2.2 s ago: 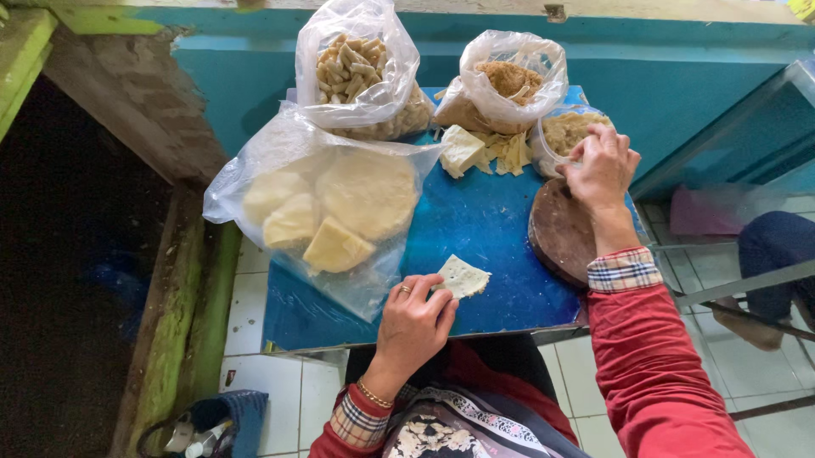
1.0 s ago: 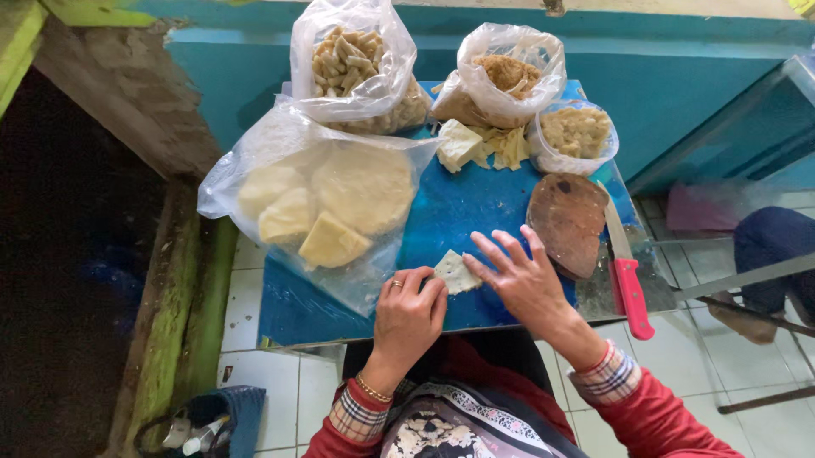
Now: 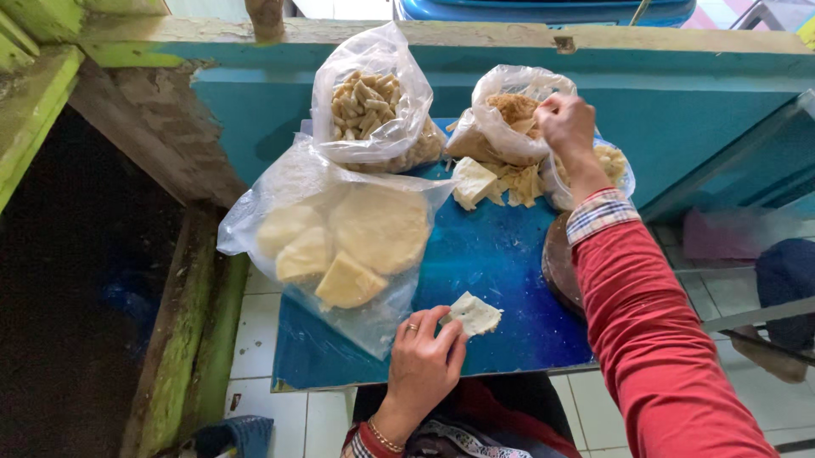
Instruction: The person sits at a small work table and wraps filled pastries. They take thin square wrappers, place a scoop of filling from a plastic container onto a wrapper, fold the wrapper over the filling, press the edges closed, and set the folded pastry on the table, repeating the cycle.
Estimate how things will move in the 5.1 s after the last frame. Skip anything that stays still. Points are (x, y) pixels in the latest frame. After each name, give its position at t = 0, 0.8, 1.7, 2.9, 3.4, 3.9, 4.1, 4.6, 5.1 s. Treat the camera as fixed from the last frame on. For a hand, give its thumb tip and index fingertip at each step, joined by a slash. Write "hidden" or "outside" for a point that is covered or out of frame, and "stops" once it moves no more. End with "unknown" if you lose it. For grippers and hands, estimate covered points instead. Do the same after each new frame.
small plastic spoon: (535, 120) (542, 122) (509, 265) (508, 284) (543, 122) stops
left hand: (463, 338)/(457, 326) (463, 334)/(458, 328) (443, 315)/(446, 306) (449, 320)/(458, 306) (449, 325)/(450, 318) (448, 321)/(439, 318) (446, 313)/(437, 314) (448, 313)/(438, 315) (451, 324)/(442, 314)
right hand: (541, 108)/(540, 108) (561, 104)/(555, 110) (543, 253)/(535, 255) (536, 274)/(527, 272) (555, 108)/(559, 107) (504, 286)/(507, 285) (490, 311)/(495, 308) (487, 312)/(491, 305) (493, 324)/(489, 318)

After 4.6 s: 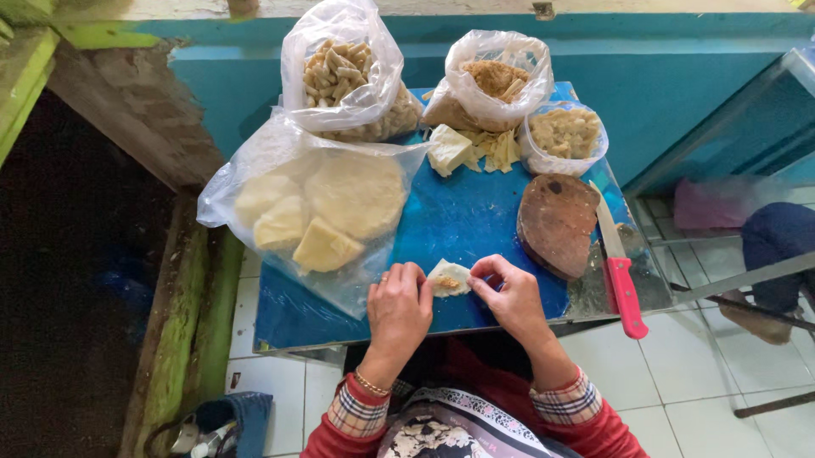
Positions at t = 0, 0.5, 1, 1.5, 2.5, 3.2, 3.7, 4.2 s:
thin pastry wrapper: (448, 279) (450, 291) (449, 292) (448, 295) (445, 285) (446, 281) stops
left hand: (430, 280)/(420, 282) (433, 290)/(424, 281) (436, 290)/(426, 279) (432, 290)/(423, 280) (439, 296)/(436, 296) (442, 299)/(441, 289) (446, 278)/(438, 279) (444, 279)/(443, 279)
right hand: (469, 279)/(473, 272) (474, 289)/(471, 283) (466, 296)/(471, 277) (470, 293)/(471, 287) (452, 304)/(449, 294) (451, 295)/(453, 288) (454, 293)/(459, 286) (456, 289)/(456, 274)

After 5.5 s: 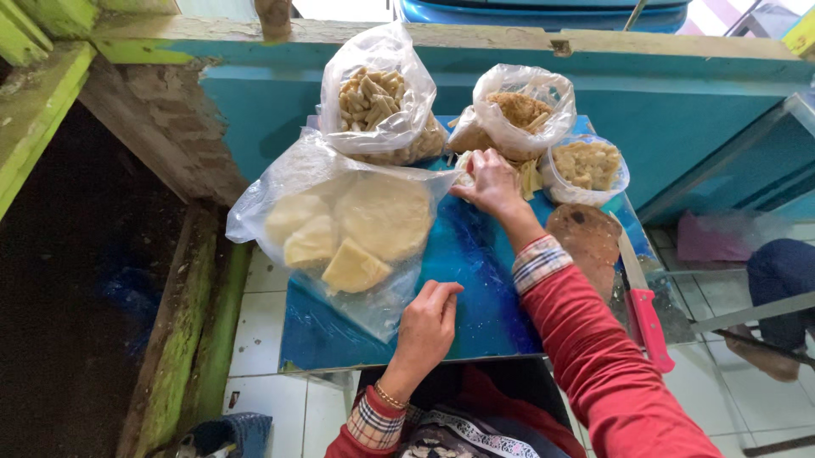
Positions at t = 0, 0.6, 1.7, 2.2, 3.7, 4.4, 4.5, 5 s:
red-handled knife: (641, 294) (641, 294) (641, 294) (641, 294) (641, 294) (667, 287) (664, 284) (641, 254)
round wooden chopping board: (585, 248) (585, 248) (585, 248) (585, 248) (585, 248) (583, 252) (592, 254) (628, 253)
wedge-shaped stack of yellow wrappers: (467, 169) (501, 159) (454, 260) stops
left hand: (453, 295)/(459, 289) (453, 294)/(459, 288) (439, 285)/(442, 277) (450, 301)/(459, 276) (438, 297)/(449, 289) (573, 311)/(576, 273) (596, 318)/(588, 289) (620, 329)/(627, 291)
right hand: (454, 188)/(473, 171) (503, 151)/(503, 150) (467, 274)/(465, 258) (467, 261)/(467, 257) (470, 272)/(469, 243) (663, 313)/(672, 297) (662, 311)/(671, 295) (638, 275)/(644, 257)

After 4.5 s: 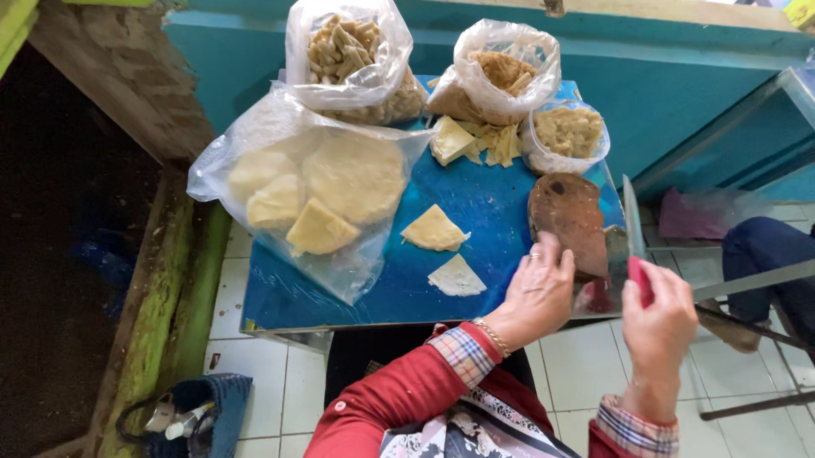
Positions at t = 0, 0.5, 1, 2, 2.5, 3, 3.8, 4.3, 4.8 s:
red-handled knife: (635, 256) (617, 226) stops
round wooden chopping board: (568, 224) (604, 225) stops
wedge-shaped stack of yellow wrappers: (434, 230) (434, 230) (434, 230) (432, 228) (436, 234) (439, 235) (419, 206) (418, 231) (418, 243)
thin pastry wrapper: (456, 277) (456, 277) (456, 277) (456, 277) (456, 277) (456, 277) (456, 277) (474, 256) (478, 238)
thin pastry wrapper: hidden hidden hidden hidden (495, 221) (503, 215) (470, 222) stops
left hand: (568, 288)/(562, 259) (591, 299)/(600, 262) (513, 288)/(528, 275) (420, 262)/(433, 234) (419, 258)/(429, 238) (438, 228)/(423, 210) (417, 201)/(403, 188) (412, 218)/(403, 195) (409, 238)/(406, 207)
right hand: (632, 282)/(642, 267) (613, 247)/(620, 229) (532, 245)/(533, 231) (442, 224)/(444, 221) (510, 219)/(503, 215) (508, 217)/(507, 206) (483, 240)/(478, 224) (484, 255)/(479, 254) (485, 258)/(472, 245)

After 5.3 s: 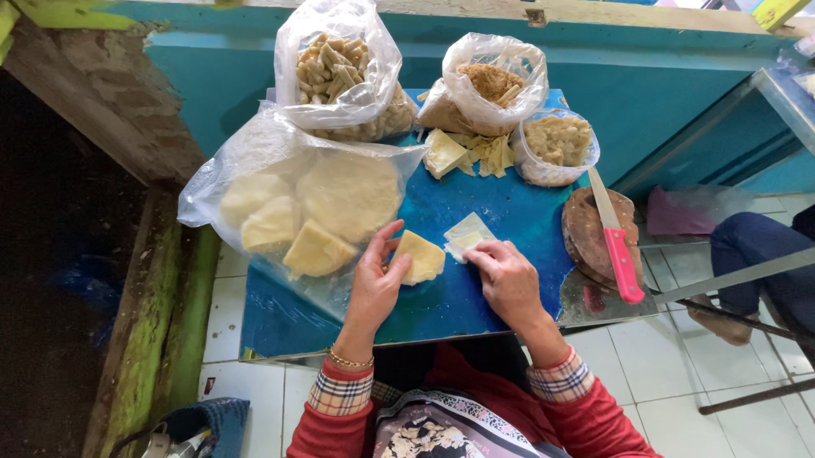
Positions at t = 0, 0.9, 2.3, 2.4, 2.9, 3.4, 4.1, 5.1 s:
wedge-shaped stack of yellow wrappers: (418, 258) (436, 277) (426, 267) (426, 268) (440, 281) (443, 288) (428, 270) (442, 291)
left hand: (409, 257)/(403, 221) (435, 293)/(433, 231) (417, 271)/(414, 228) (418, 270)/(415, 227) (429, 272)/(434, 234) (442, 296)/(445, 241) (418, 274)/(415, 227) (437, 284)/(441, 241)
right hand: (480, 264)/(469, 255) (450, 293)/(448, 280) (471, 279)/(468, 267) (475, 283)/(466, 269) (462, 294)/(467, 278) (460, 294)/(457, 287) (478, 302)/(473, 289) (448, 312)/(449, 295)

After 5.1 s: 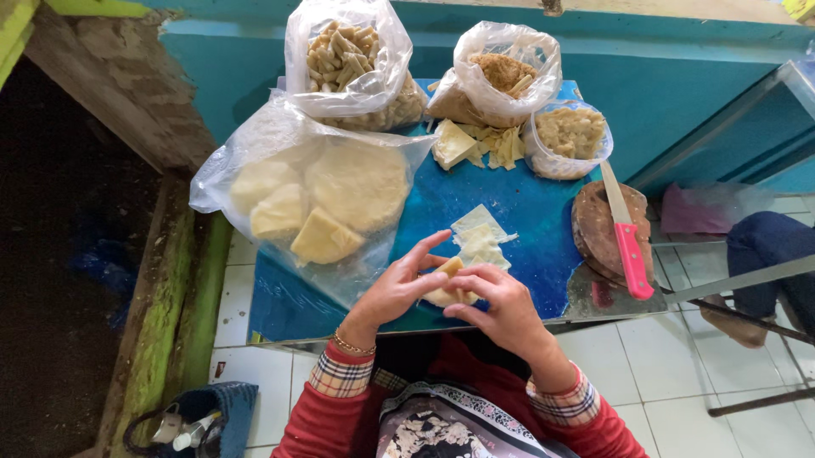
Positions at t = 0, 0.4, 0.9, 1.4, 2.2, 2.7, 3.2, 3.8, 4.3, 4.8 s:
wedge-shaped stack of yellow wrappers: (448, 282) (446, 282) (445, 285) (447, 286) (423, 242) (421, 242) (417, 238) (411, 232) stops
thin pastry wrapper: hidden hidden hidden (454, 280) (484, 293) (491, 297) stops
left hand: (444, 276)/(449, 233) (447, 293)/(452, 238) (449, 280)/(451, 240) (448, 284)/(454, 240) (415, 245)/(393, 197) (406, 247)/(420, 198) (424, 236)/(442, 199) (470, 323)/(478, 305) (470, 320)/(478, 307) (469, 309)/(475, 292)
right hand: (453, 304)/(455, 287) (462, 282)/(458, 275) (463, 286)/(455, 277) (460, 284)/(455, 278) (481, 311)/(480, 292) (543, 215)/(565, 172) (542, 176)/(556, 156) (517, 263)/(492, 256) (517, 281)/(476, 266) (512, 259)/(479, 240)

